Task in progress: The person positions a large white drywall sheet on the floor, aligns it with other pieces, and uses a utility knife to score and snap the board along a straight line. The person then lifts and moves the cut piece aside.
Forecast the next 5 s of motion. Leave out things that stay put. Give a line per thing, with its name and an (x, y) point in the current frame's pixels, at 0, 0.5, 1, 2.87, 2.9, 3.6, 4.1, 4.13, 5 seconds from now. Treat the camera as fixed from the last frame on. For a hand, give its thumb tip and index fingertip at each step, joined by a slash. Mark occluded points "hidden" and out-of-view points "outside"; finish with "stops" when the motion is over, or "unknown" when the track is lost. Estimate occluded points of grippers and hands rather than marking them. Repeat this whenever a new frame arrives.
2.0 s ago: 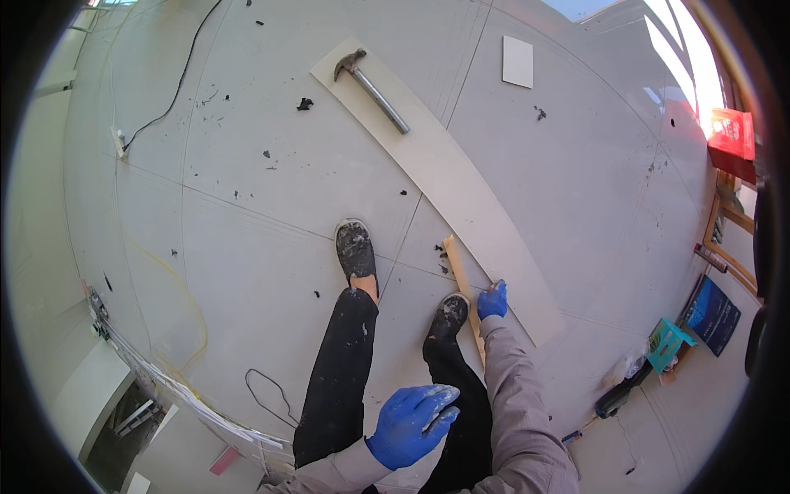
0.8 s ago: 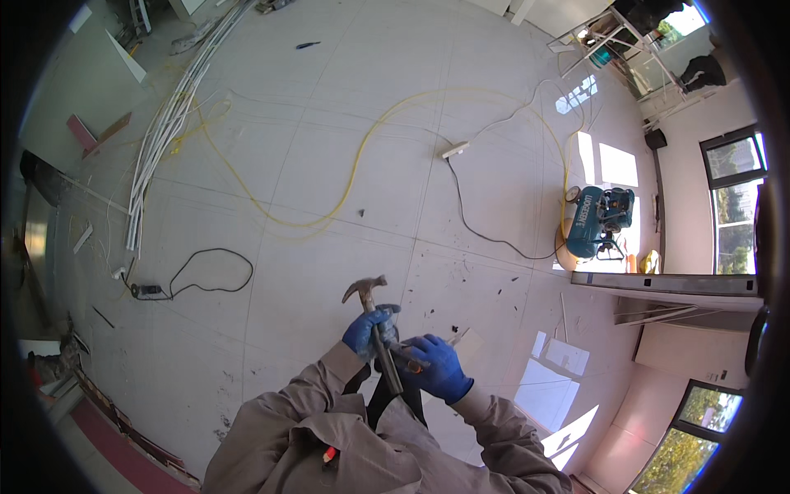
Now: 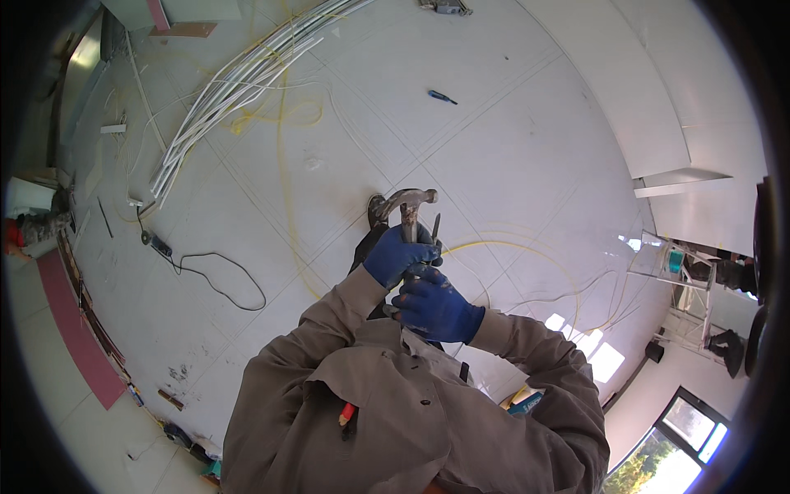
claw hammer: (410, 235) (433, 12) (420, 126) hidden hidden (81, 274) (60, 238) (59, 236) (45, 201)
flat dark metal chisel: (434, 232) (435, 45) hidden (53, 145) (51, 149) (42, 162) (41, 154) (42, 153) (54, 128)
blue utility knife: (442, 96) (442, 96) (433, 95) (51, 142) (49, 147) (40, 166) (38, 159) (39, 158) hidden
left hand: (432, 249)/(428, 243) (442, 56)/(433, 50) (428, 106)/(421, 112) (219, 273)/(219, 278) (214, 271)/(214, 276) (95, 272)/(94, 275) (80, 227)/(83, 231) (79, 225)/(82, 229) (53, 198)/(55, 203)
right hand: (410, 318)/(398, 314) (476, 70)/(475, 62) (438, 102)/(437, 95) (53, 143)/(54, 149) (49, 147)/(51, 153) (40, 161)/(43, 166) (39, 155)/(41, 157) (40, 153)/(42, 155) (54, 129)/(55, 128)

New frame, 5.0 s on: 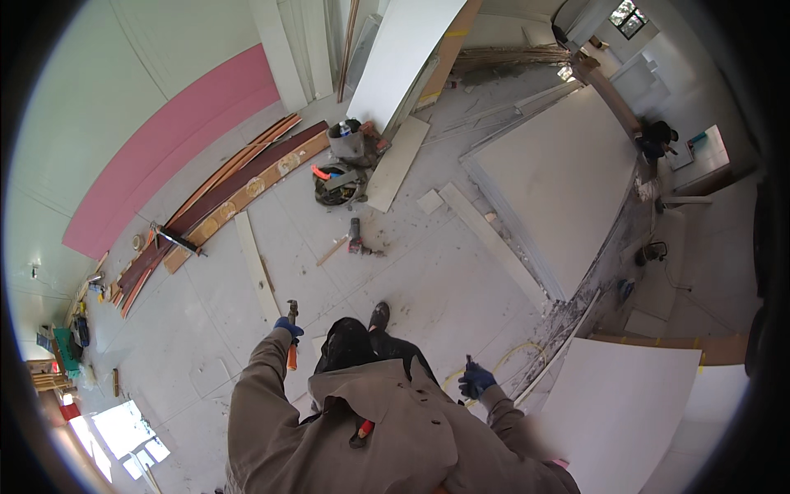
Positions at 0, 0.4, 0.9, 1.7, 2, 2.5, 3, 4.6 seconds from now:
claw hammer: (293, 331) (343, 239) (335, 189) hidden hidden hidden hidden hidden
flat dark metal chisel: (469, 368) (509, 241) (523, 201) (533, 137) (537, 87) hidden hidden (573, 123)
blue utility knife: hidden hidden hidden hidden hidden outside (549, 48) (569, 122)
shorter white panel: (401, 56) (401, 56) (401, 56) (401, 56) outside outside (484, 44) (585, 97)
left hand: (302, 332)/(292, 325) (345, 245)/(340, 242) (339, 195)/(336, 192) (467, 12)/outside (465, 2)/outside (489, 14)/(488, 1) (434, 56)/(433, 48) (530, 89)/(528, 87)
right hand: (465, 373)/(467, 368) (504, 249)/(505, 247) (523, 204)/(523, 206) (524, 140)/(525, 141) (526, 88)/(526, 88) outside (543, 50)/(543, 48) (567, 113)/(569, 118)

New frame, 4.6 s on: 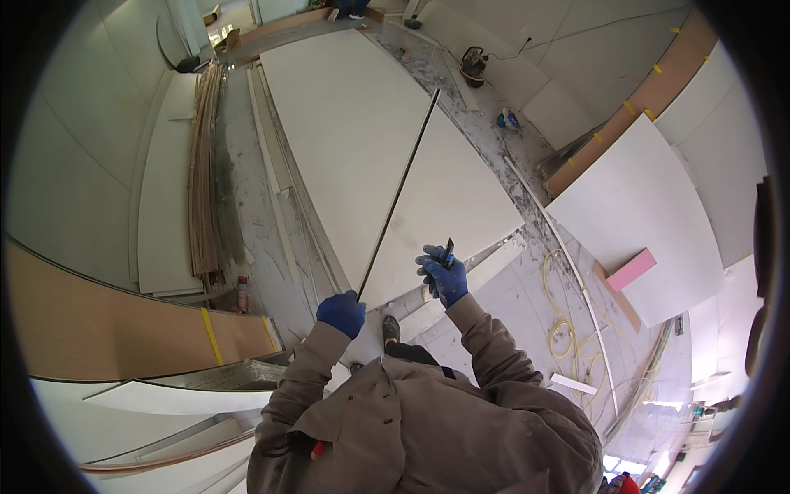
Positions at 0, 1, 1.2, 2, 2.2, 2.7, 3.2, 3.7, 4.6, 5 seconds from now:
flat dark metal chisel: (446, 257) (317, 352) (277, 403) hidden hidden hidden hidden hidden (354, 257) (385, 234)
blue utility knife: (442, 264) (307, 393) (288, 408) (213, 473) (219, 467) (203, 481) (184, 410) (151, 361) (348, 249) (379, 232)
shorter white panel: (397, 198) (333, 380) (289, 395) outside outside outside outside outside stops
long white panel: (179, 398) (179, 398) (179, 398) (179, 398) (179, 398) (179, 398) (179, 398) (166, 383) (282, 330) (321, 333)
left hand: (364, 305)/(353, 301) (287, 458)/(281, 456) (274, 481)/(266, 481) outside outside outside outside (156, 423)/(150, 417) (240, 421)/(217, 420) (284, 415)/(268, 409)
right hand: (425, 260)/(425, 250) (333, 355)/(335, 361) (267, 411)/(270, 414) (196, 475)/(206, 482) (201, 468)/(210, 475) (188, 484)/(194, 484) (184, 416)/(174, 410) (149, 373)/(137, 359) (337, 233)/(328, 228) (374, 210)/(362, 207)

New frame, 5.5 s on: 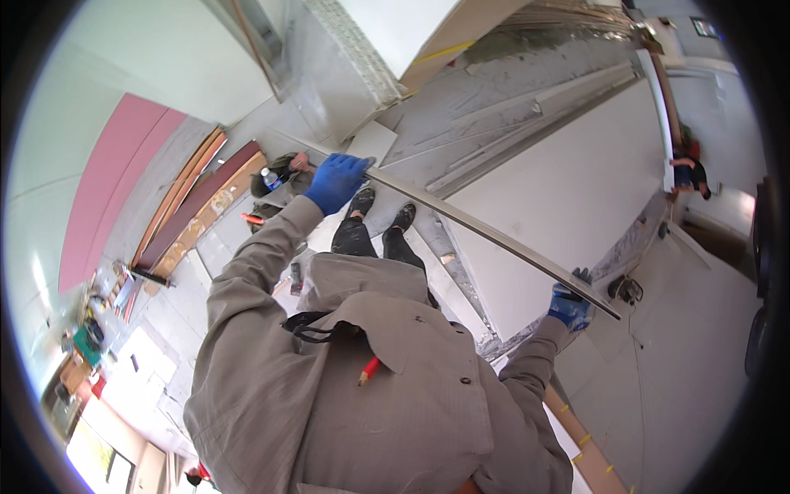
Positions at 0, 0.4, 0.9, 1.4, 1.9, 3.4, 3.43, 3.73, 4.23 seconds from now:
flat dark metal chisel: hidden hidden hidden hidden (570, 277) (561, 141) (561, 139) (547, 144) hidden
blue utility knife: (568, 291) (573, 288) (578, 283) (584, 279) (571, 278) (561, 146) (560, 144) (546, 141) (570, 162)
long white panel: (451, 216) (468, 255) (566, 255) (579, 262) (533, 219) (579, 183) (577, 183) (567, 188) (572, 201)
left hand: (363, 179)/(373, 160) (375, 206)/(385, 197) (594, 282)/(594, 271) (617, 291)/(618, 288) (539, 114)/(525, 92) (607, 116)/(605, 114) (606, 115)/(604, 113) (598, 116)/(595, 112) (600, 129)/(601, 133)
right hand: (592, 292)/(589, 275) (608, 303)/(607, 292) (543, 265)/(546, 264) (588, 274)/(588, 279) (580, 271)/(578, 271) (568, 149)/(565, 147) (568, 146)/(565, 144) (553, 136)/(551, 136) (577, 159)/(573, 164)

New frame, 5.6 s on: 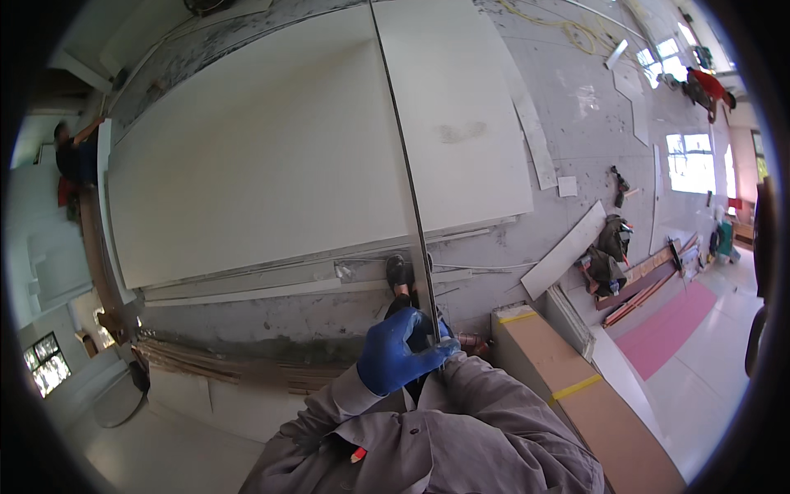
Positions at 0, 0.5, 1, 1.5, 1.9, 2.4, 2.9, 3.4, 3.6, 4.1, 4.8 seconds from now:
blue utility knife: hidden hidden hidden hidden hidden hidden hidden (444, 358) (426, 385) (424, 388) (439, 380)
long white panel: (393, 173) (419, 177) (416, 164) (369, 202) (394, 189) (410, 153) (383, 209) (363, 219) (348, 218) (349, 219) (359, 219)
left hand: (447, 348)/(427, 336) (484, 341)/(454, 327) (483, 339)/(454, 327) (377, 344)/(355, 314) (454, 341)/(423, 276) (499, 334)/(482, 271) (270, 334)/(266, 298) (264, 344)/(268, 326) (286, 355)/(290, 337) stops
right hand: (427, 308)/(413, 304) (414, 309)/(401, 304) (416, 308)/(404, 303) (435, 304)/(429, 307) (410, 310)/(408, 313) (391, 312)/(389, 316) (456, 315)/(453, 313) (418, 357)/(422, 345) (396, 383)/(406, 368) (391, 388)/(401, 375) (410, 378)/(423, 378)

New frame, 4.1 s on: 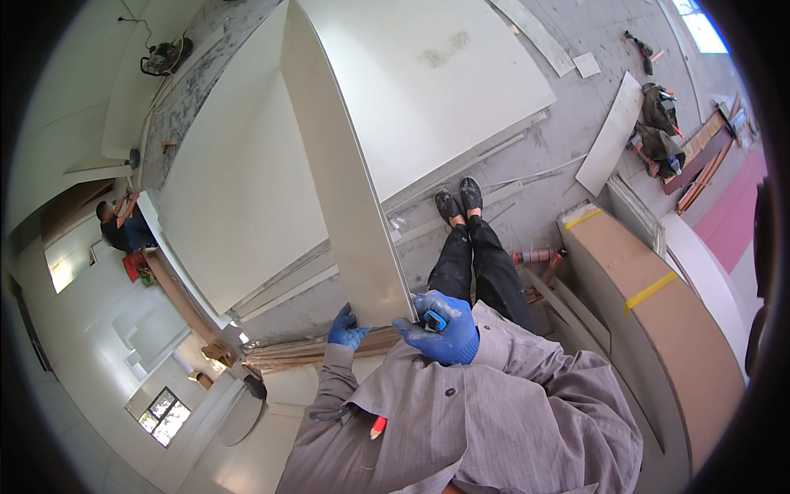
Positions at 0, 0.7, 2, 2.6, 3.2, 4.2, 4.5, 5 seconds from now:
flat dark metal chisel: hidden hidden hidden (476, 284) (448, 295) (551, 248) (634, 346) (694, 387)
blue utility knife: (433, 320) (459, 308) (461, 306) (474, 286) (446, 298) (543, 258) (615, 360) (686, 395)
long white panel: (346, 179) (358, 174) (355, 176) (373, 177) (347, 177) (395, 180) (423, 236) (645, 317)
left hand: (354, 320)/(357, 300) (354, 319)/(356, 299) (351, 314)/(353, 303) (341, 312)/(340, 296) (345, 311)/(347, 293) (335, 333)/(340, 305) (306, 328)/(296, 306) (215, 213)/(244, 152)
right hand: (398, 325)/(403, 310) (426, 312)/(441, 309) (433, 311)/(443, 304) (467, 257)/(457, 269) (434, 282)/(419, 291) (545, 218)/(533, 226) (642, 305)/(618, 306) (713, 354)/(684, 374)

